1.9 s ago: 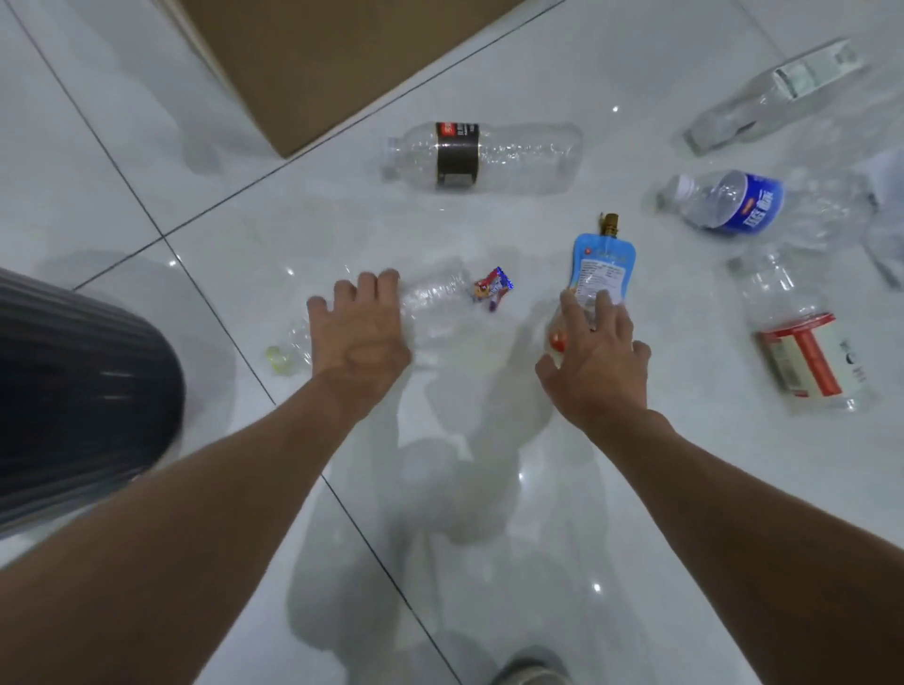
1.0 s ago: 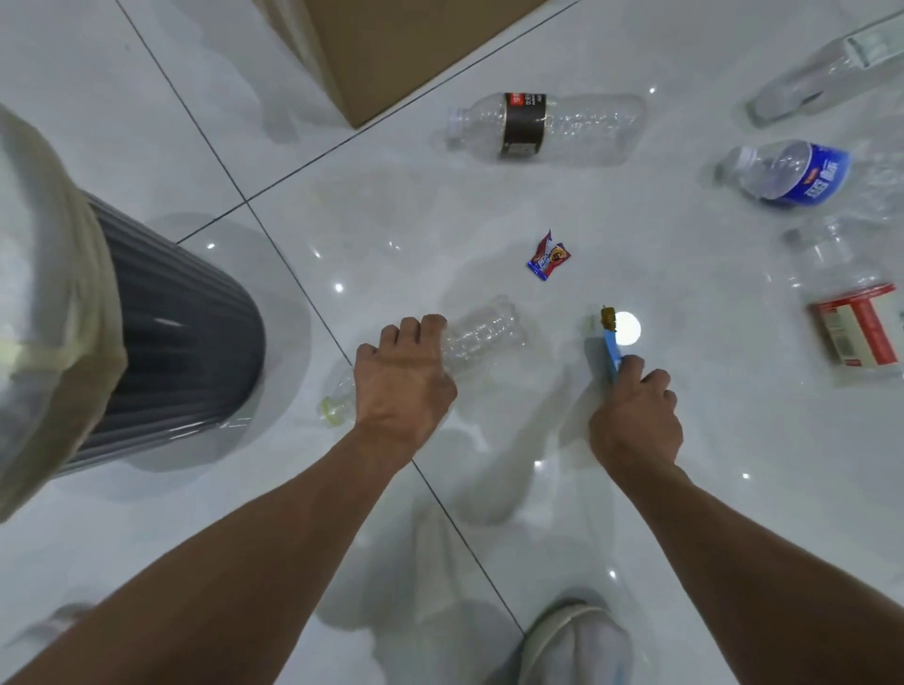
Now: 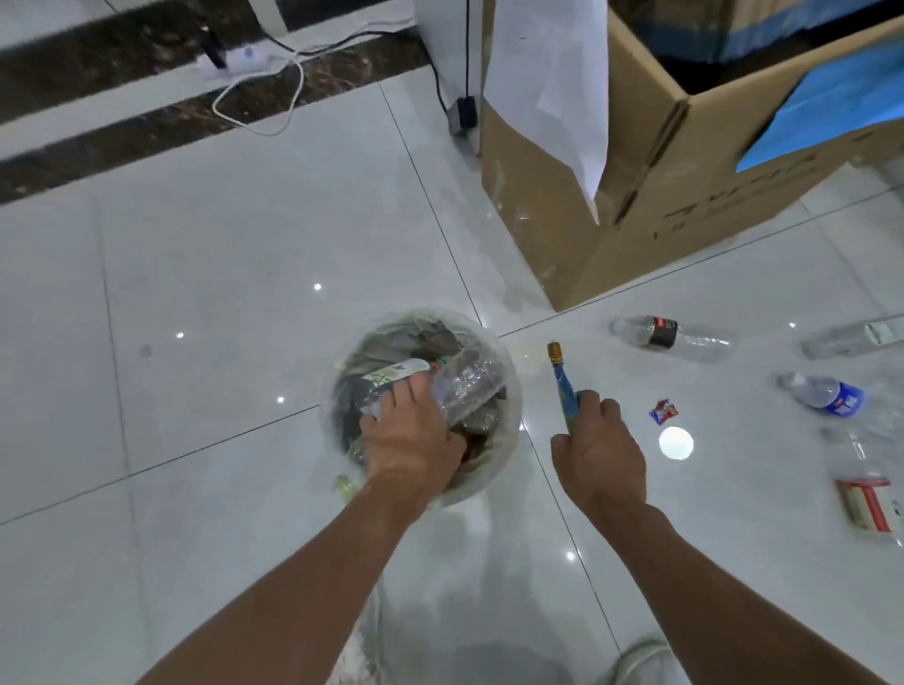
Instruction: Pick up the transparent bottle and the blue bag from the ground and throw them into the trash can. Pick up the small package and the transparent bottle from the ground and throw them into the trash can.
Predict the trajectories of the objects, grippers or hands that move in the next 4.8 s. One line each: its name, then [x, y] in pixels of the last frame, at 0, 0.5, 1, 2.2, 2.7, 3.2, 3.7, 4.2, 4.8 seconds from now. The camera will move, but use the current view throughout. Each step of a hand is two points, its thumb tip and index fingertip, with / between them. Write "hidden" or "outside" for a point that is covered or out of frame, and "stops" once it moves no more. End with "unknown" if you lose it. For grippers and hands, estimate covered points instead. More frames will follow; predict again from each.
clear bottle with yellow-green cap: [428, 414] [349, 430] [416, 385] stops
blue spouted drink pouch: [566, 397] [437, 398] [448, 414] stops
small red and blue wrapper: [662, 411] [662, 411] [662, 411] [662, 411] [662, 411] [658, 409] [666, 439] [659, 438] [514, 401]
clear bottle with red and white label: [864, 490] [864, 490] [864, 490] [864, 490] [864, 490] [860, 474] [821, 503] [723, 445] [605, 388]
left hand: [446, 427]/[424, 378] [345, 448]/[330, 408] [428, 407]/[394, 358] [740, 453]/[723, 415] [692, 431]/[684, 401] [660, 425]/[660, 409] [660, 442]/[663, 432] [657, 440]/[659, 419] [522, 403]/[515, 389]
right hand: [568, 430]/[578, 403] [433, 407]/[442, 389] [501, 440]/[508, 421] outside [868, 494]/[893, 474] [832, 499]/[876, 459] [806, 505]/[856, 502] [725, 474]/[757, 432] [607, 428]/[641, 368]

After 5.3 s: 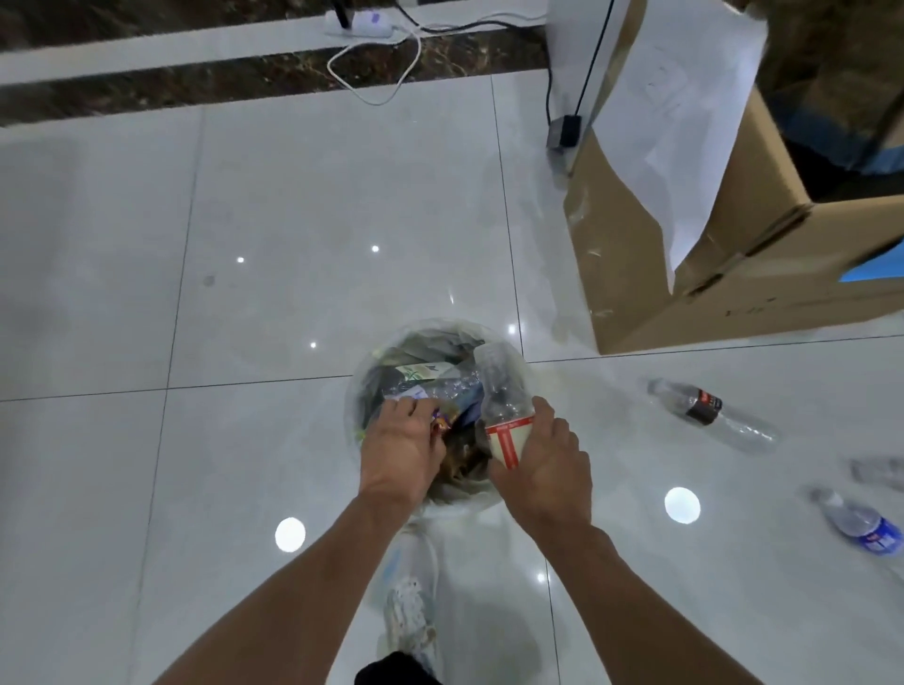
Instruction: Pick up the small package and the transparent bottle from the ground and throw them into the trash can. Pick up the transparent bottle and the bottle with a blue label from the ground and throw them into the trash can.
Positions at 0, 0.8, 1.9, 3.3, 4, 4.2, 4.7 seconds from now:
clear bottle with red and white label: [506, 410] [465, 424] hidden hidden [462, 438] stops
clear bottle with black label: [715, 414] [715, 414] [715, 414] [705, 466] [678, 440] [631, 406] [408, 378]
clear bottle with blue label: [876, 532] [876, 532] [876, 532] [840, 548] [771, 479] [729, 440] [539, 378]
left hand: [439, 426]/[435, 398] [408, 427]/[403, 405] [781, 484]/[780, 464] [701, 482]/[708, 447] [696, 450]/[686, 400] [650, 411]/[635, 355] [441, 377]/[397, 341]
right hand: [488, 450]/[538, 392] [477, 425]/[500, 399] outside [833, 563]/[857, 538] [748, 492]/[790, 463] [702, 449]/[748, 416] [512, 384]/[563, 333]

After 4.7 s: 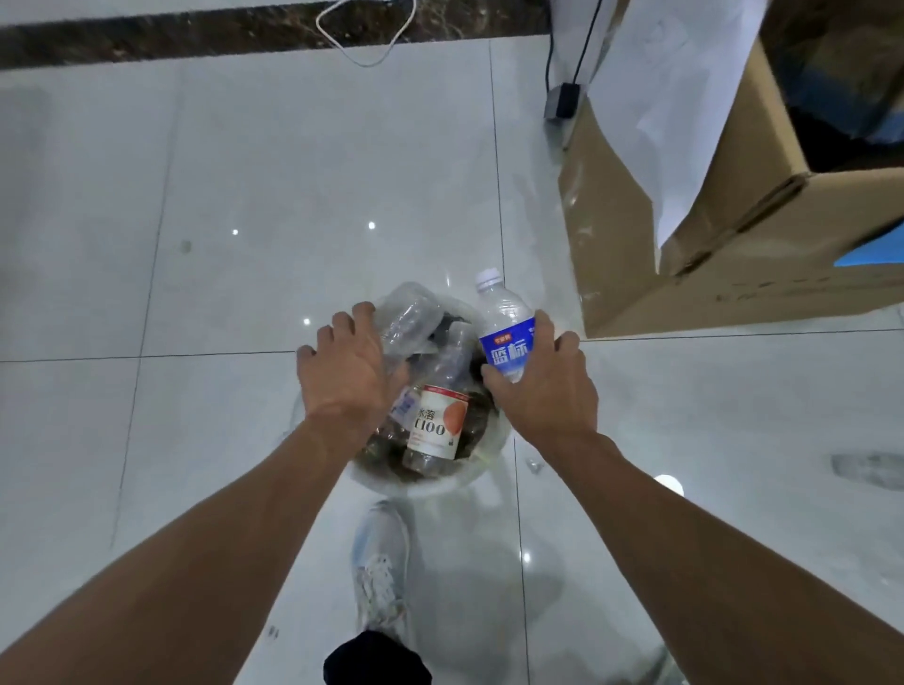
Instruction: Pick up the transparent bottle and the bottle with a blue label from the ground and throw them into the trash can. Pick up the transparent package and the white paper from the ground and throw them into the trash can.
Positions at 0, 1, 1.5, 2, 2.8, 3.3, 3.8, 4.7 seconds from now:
clear bottle with black label: [371, 350] [377, 358] [377, 390] [460, 398] stops
clear bottle with blue label: [513, 356] [470, 387] stops
transparent plastic wrapper: [891, 570] [891, 570] [891, 570] [891, 570] [891, 570] [879, 566] [851, 542] [735, 447]
crumpled white paper: outside outside outside outside outside outside outside [785, 471]
left hand: [410, 352]/[365, 312] [406, 352]/[372, 325] [456, 359]/[444, 330] [665, 418]/[676, 397] [879, 575]/[861, 521] [846, 554]/[852, 540] [817, 541]/[818, 529] [693, 459]/[684, 437]
right hand: [484, 362]/[541, 311] [442, 382]/[514, 345] [518, 379]/[558, 354] [820, 501]/[854, 492] outside outside outside [813, 511]/[811, 486]

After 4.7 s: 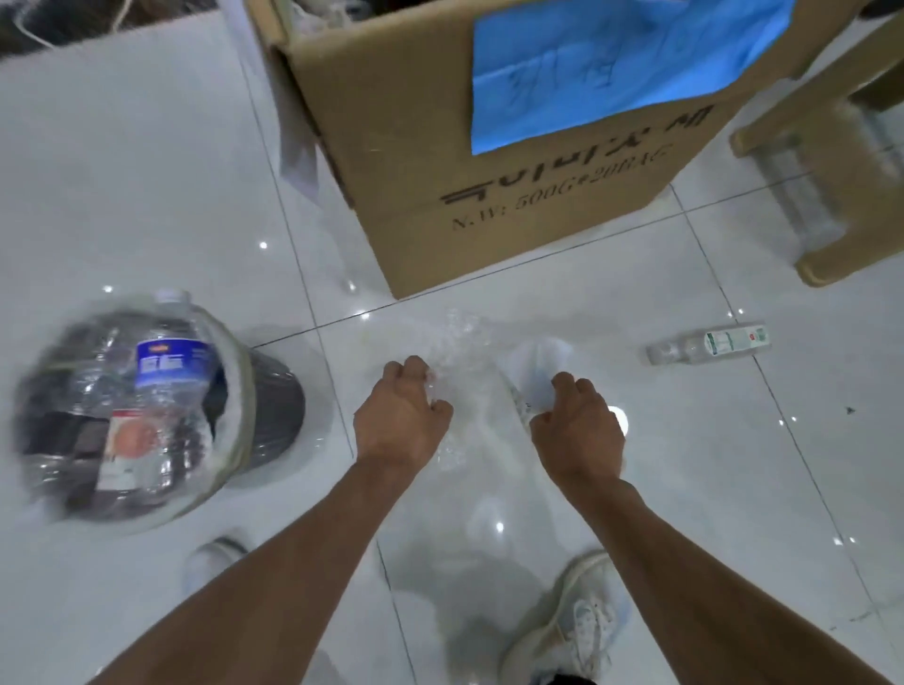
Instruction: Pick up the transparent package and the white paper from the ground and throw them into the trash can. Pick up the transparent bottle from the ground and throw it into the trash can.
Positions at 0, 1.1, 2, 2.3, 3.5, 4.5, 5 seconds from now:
transparent plastic wrapper: [455, 370] outside [1, 462] [8, 498] stops
crumpled white paper: [538, 379] [100, 347] [22, 413] stops
clear bottle with green and white label: [710, 345] [710, 345] [710, 345] [710, 345] [708, 341] [500, 366] [304, 337]
left hand: [433, 394]/[425, 374] [114, 424]/[36, 351] [71, 312]/[68, 284] [356, 317]/[348, 293] [677, 363]/[672, 325] [470, 404]/[455, 385] [259, 417]/[225, 387]
right hand: [554, 410]/[554, 386] [129, 356]/[145, 325] [206, 361]/[230, 332] [491, 363]/[507, 338] [692, 394]/[701, 382] [572, 409]/[584, 388] [365, 388]/[382, 349]

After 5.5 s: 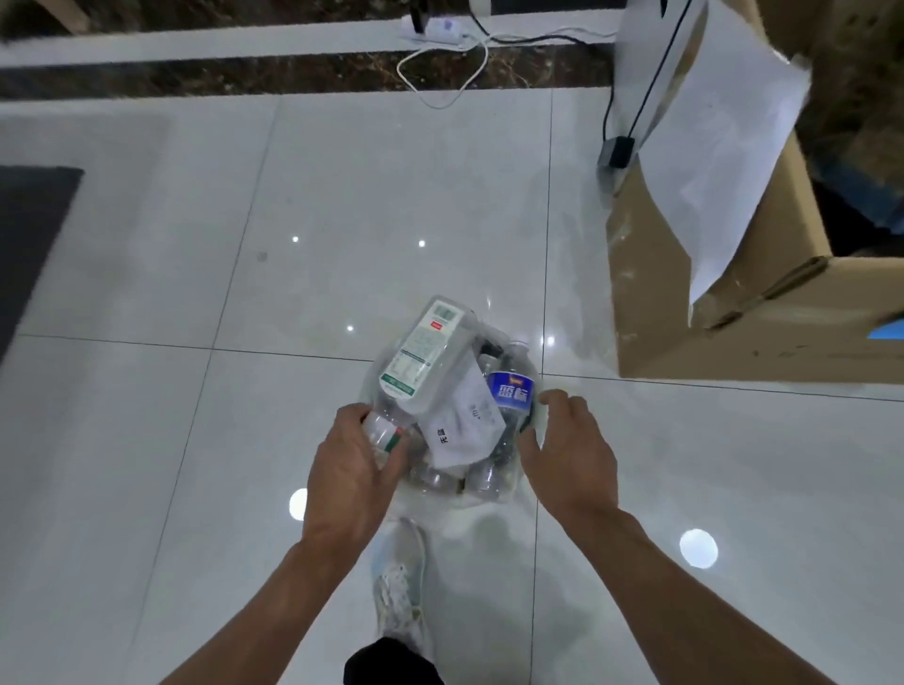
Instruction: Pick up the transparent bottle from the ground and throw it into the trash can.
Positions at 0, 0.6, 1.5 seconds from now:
clear bottle with green and white label: [420, 367] [450, 373] [453, 371]
left hand: [413, 435]/[379, 417] [436, 435]/[404, 406] [436, 417]/[405, 395]

